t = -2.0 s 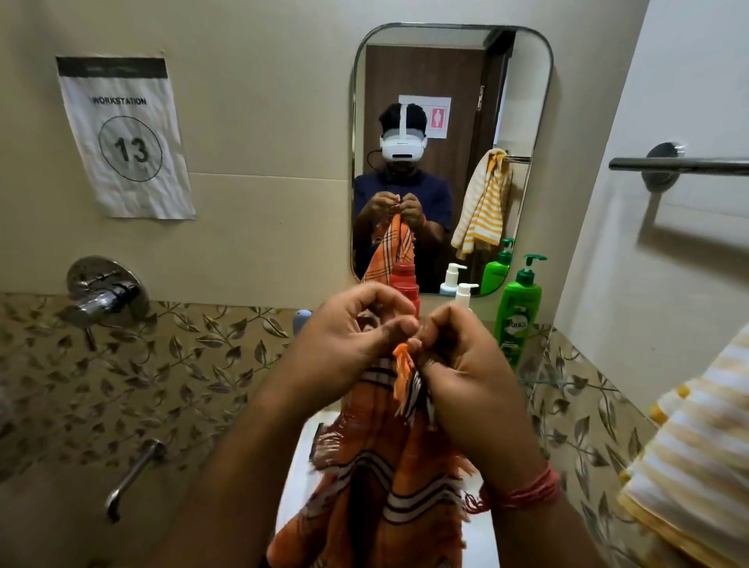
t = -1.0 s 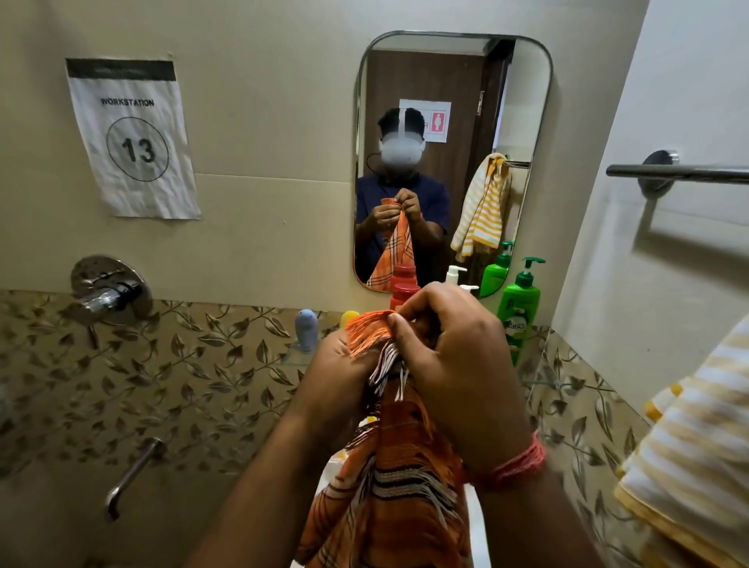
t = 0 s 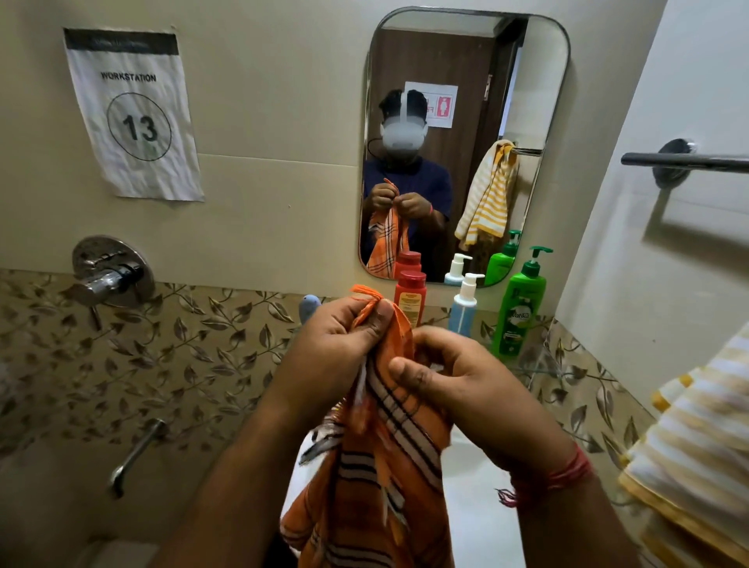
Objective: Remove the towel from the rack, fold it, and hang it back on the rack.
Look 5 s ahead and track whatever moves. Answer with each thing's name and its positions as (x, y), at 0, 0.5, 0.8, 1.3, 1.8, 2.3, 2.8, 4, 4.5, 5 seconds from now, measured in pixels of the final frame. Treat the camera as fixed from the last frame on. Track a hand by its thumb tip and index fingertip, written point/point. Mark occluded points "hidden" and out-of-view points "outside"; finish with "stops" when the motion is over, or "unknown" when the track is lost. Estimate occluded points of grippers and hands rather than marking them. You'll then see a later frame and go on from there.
orange plaid towel: (374, 451) (367, 452) (358, 444) (355, 445) (353, 446) (355, 444) (355, 446) (372, 505) (420, 556) (399, 511)
left hand: (391, 295)/(400, 320) (386, 275)/(390, 309) (365, 264)/(376, 290) (370, 262)/(378, 292) (337, 236)/(346, 274) (307, 237)/(314, 267) (275, 231)/(285, 278) (343, 305)/(340, 298) (413, 398)/(428, 401) (322, 313)/(329, 305)
right hand: (395, 360)/(384, 354) (377, 364)/(391, 345) (384, 371)/(374, 368) (370, 398)/(379, 423) (398, 433)/(409, 455) (418, 415)/(396, 409) (436, 418)/(426, 425) (436, 419)/(435, 433) (431, 419)/(449, 414) (468, 429)/(455, 435)

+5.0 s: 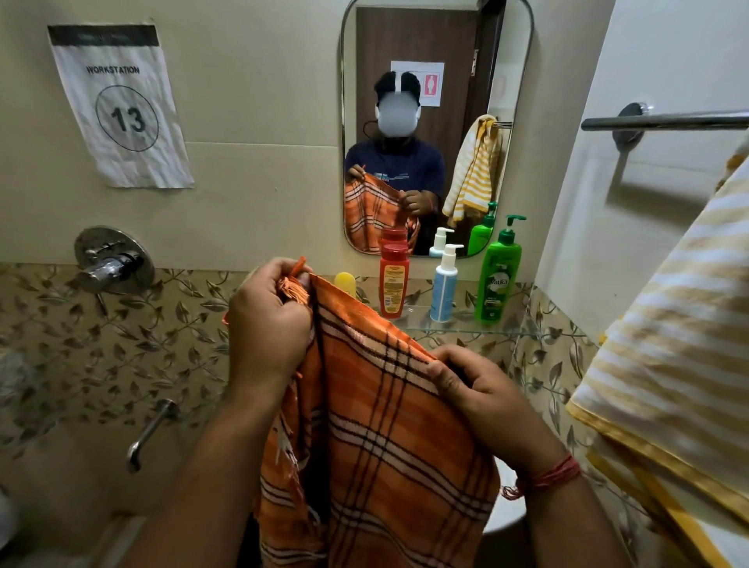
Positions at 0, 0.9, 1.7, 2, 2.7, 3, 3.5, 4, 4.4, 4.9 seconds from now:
orange plaid towel: (369, 433) (343, 405) (335, 388) (331, 387) (320, 393) (317, 397) (329, 390) (322, 383) (324, 386) (331, 387)
left hand: (299, 274)/(305, 267) (264, 256)/(267, 246) (267, 239)/(271, 233) (271, 241)/(276, 234) (268, 231)/(271, 224) (256, 226)/(261, 219) (260, 222)/(262, 216) (258, 222)/(263, 216) (228, 222)/(230, 213) (228, 224)/(232, 218)
right hand: (424, 362)/(418, 372) (422, 368)/(418, 371) (421, 369)/(396, 333) (417, 378)/(386, 346) (380, 408)/(384, 418) (389, 408)/(379, 407) (442, 403)/(455, 401) (417, 398)/(422, 416) (443, 380)/(442, 392) (461, 367)/(461, 368)

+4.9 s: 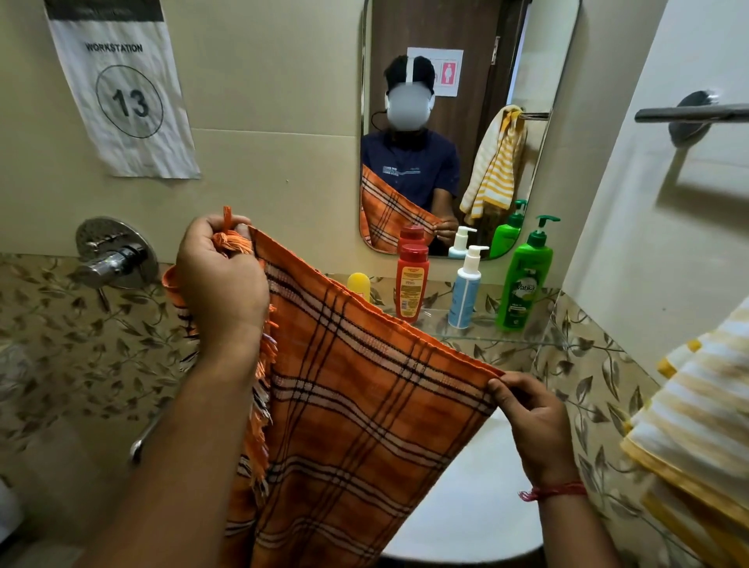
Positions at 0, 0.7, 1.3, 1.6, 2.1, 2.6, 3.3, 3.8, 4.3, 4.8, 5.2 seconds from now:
orange plaid towel: (349, 410) (377, 441) (383, 450) (381, 443) (382, 438) (385, 440) (384, 429) (337, 395) (336, 404) (354, 426) (397, 450)
left hand: (236, 223)/(241, 217) (291, 222)/(280, 225) (370, 248)/(397, 258) (374, 254)/(404, 256) (395, 293)/(394, 285) (403, 313)/(417, 307) (374, 294)/(398, 302) (287, 237)/(305, 227) (228, 258)/(244, 241) (213, 282)/(227, 265) (214, 316)/(233, 296)
right hand: (491, 386)/(491, 388) (511, 360)/(515, 347) (414, 323)/(405, 311) (395, 319)/(399, 321) (417, 316)/(421, 316) (400, 308)/(409, 309) (392, 321)/(408, 325) (381, 418)/(377, 418) (447, 415)/(445, 419) (494, 390)/(499, 393) (566, 366)/(582, 351)

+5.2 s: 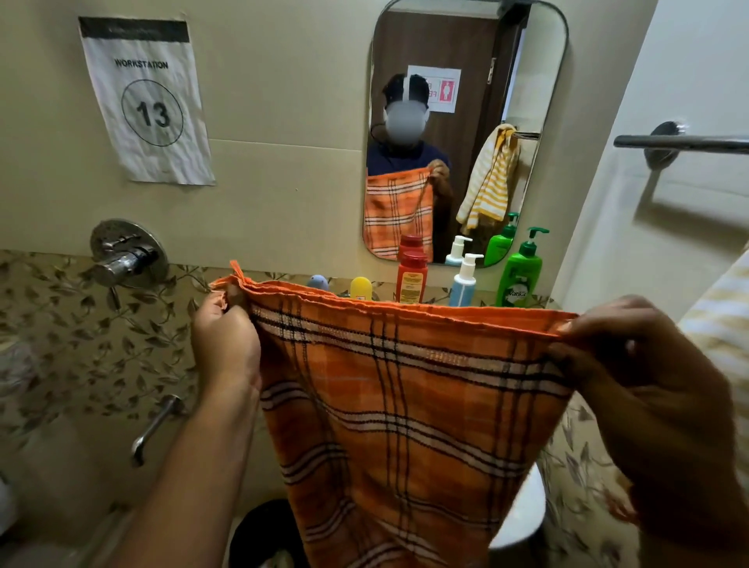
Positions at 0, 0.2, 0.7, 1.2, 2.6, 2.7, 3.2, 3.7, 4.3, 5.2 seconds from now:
orange plaid towel: (404, 422) (415, 444) (385, 458) (410, 459) (390, 423) (392, 420) (396, 419) (378, 415) (402, 430) (371, 420)
left hand: (237, 309)/(256, 291) (242, 323)/(258, 298) (229, 305)/(251, 308) (250, 309)/(269, 303) (338, 273)/(331, 259) (294, 276)/(290, 261) (275, 312)/(290, 297) (369, 294)/(381, 281) (397, 314)/(404, 303) (362, 312)/(367, 296)
right hand: (545, 346)/(556, 332) (540, 349)/(527, 298) (534, 349)/(532, 343) (562, 333)/(568, 331) (459, 323)/(447, 305) (502, 313)/(497, 304) (525, 350)/(510, 327) (410, 325)/(407, 322) (404, 310)/(421, 280) (417, 401)/(421, 404)

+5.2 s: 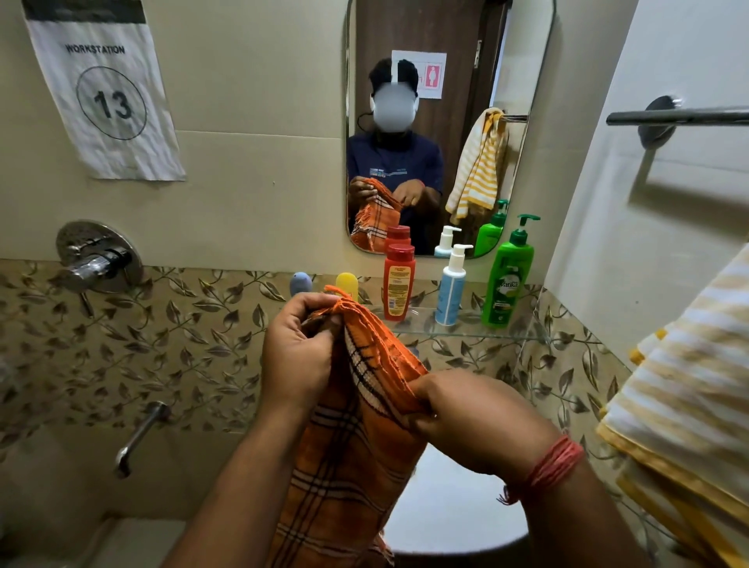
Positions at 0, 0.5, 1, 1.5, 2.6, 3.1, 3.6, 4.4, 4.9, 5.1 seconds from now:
orange plaid towel: (351, 433) (348, 435) (383, 420) (385, 414) (410, 375) (398, 401) (417, 420) (396, 434) (380, 421) (377, 423)
left hand: (341, 314)/(343, 298) (322, 314)/(324, 298) (325, 294)/(318, 278) (331, 279)/(330, 261) (369, 272)/(378, 258) (377, 301)/(380, 292) (376, 331)/(381, 310) (368, 357)/(351, 306) (354, 339)/(346, 300) (336, 315)/(338, 306)
right hand: (402, 410)/(407, 413) (397, 423)/(378, 416) (421, 344)/(421, 328) (426, 314)/(425, 302) (443, 351)/(437, 310) (458, 390)/(429, 342) (459, 363)/(446, 322) (458, 370)/(472, 305) (447, 359)/(459, 307) (445, 366)/(447, 318)

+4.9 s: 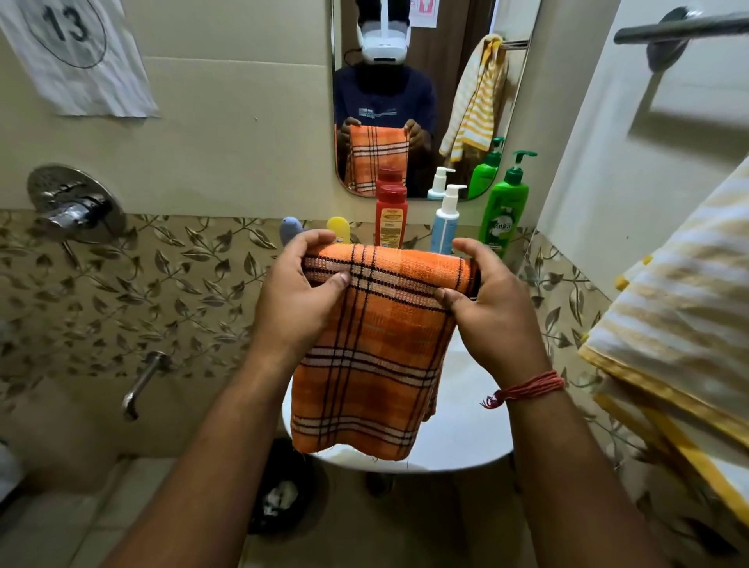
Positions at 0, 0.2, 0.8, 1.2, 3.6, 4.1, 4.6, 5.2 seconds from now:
orange plaid towel: (374, 349) (371, 350) (375, 325) (447, 215) hidden (686, 105) (686, 105) (668, 111)
left hand: (347, 272)/(337, 232) (328, 247)/(329, 238) (332, 228)/(336, 212) (433, 105)/(439, 88) unknown
right hand: (439, 290)/(451, 238) (437, 297)/(440, 249) (451, 244)/(440, 230) (548, 111)/(544, 93) unknown

